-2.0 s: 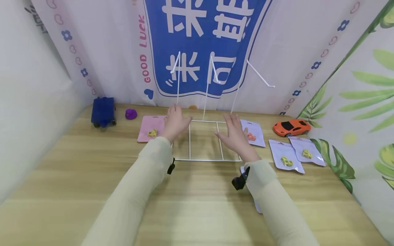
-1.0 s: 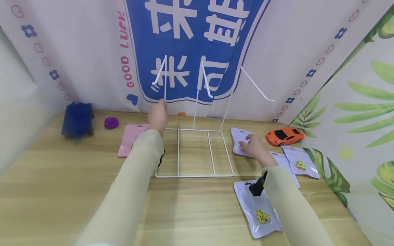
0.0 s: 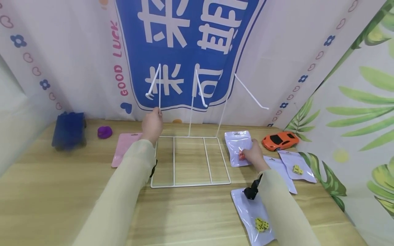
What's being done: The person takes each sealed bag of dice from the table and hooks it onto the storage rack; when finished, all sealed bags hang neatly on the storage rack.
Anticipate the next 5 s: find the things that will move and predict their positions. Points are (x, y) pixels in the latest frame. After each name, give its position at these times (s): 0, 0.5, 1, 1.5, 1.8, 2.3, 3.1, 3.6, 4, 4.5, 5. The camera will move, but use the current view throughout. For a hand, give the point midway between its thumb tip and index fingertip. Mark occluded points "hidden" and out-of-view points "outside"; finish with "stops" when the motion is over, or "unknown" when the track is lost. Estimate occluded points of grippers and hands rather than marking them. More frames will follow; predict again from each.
purple bag of orange dice: (239, 148) (247, 139) (268, 133) (252, 117) (243, 104) (236, 97) stops
purple bag of yellow dice: (253, 215) (253, 215) (253, 215) (253, 215) (253, 215) (253, 215) (253, 215) (257, 213) (253, 213) (258, 200) (265, 166)
right hand: (243, 146) (250, 139) (267, 131) (250, 117) (243, 106) (238, 99) (252, 142) (251, 203) (249, 202) (257, 194) (265, 163)

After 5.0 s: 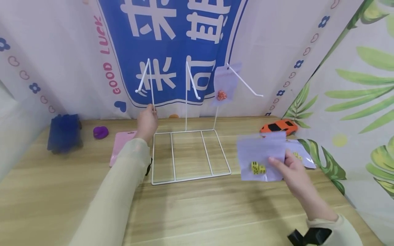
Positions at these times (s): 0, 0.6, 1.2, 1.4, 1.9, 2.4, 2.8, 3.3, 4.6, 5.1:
purple bag of yellow dice: (262, 157) (257, 122) (244, 109) (240, 104) (231, 93) (229, 91) stops
purple bag of yellow dice: (268, 161) (268, 161) (268, 161) (268, 161) (268, 161) (268, 161) (268, 161) (271, 159) (270, 169) (264, 159)
right hand: (262, 154) (259, 118) (245, 106) (241, 102) (232, 94) (232, 92) (244, 123) (268, 156) (270, 161) (265, 154)

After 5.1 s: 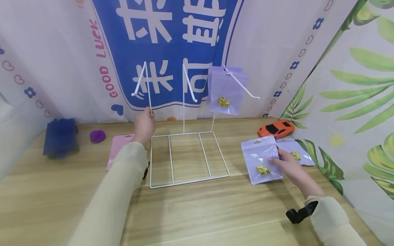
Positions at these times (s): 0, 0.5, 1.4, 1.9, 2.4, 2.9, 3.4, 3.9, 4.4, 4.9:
purple bag of yellow dice: (262, 161) (267, 126) (240, 108) (234, 97) (228, 96) stops
purple bag of yellow dice: (296, 152) (296, 152) (296, 152) (296, 152) (296, 152) (286, 150) (291, 153) (293, 161) (269, 155) (261, 123)
right hand: (263, 155) (268, 121) (243, 104) (237, 98) (272, 128) (283, 153) (291, 154) (293, 162) (271, 153) (260, 123)

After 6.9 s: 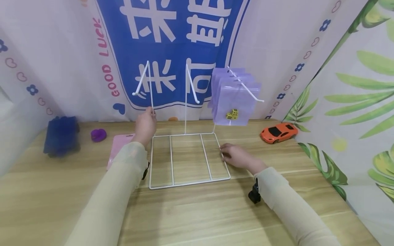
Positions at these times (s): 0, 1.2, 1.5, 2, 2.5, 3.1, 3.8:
pink bag of yellow dice: (119, 149) (129, 152) (130, 150) (138, 135) (135, 122) (137, 120) (142, 115)
left hand: (150, 114) (124, 143) (121, 140) (122, 123) (120, 111) (127, 108) (131, 107)

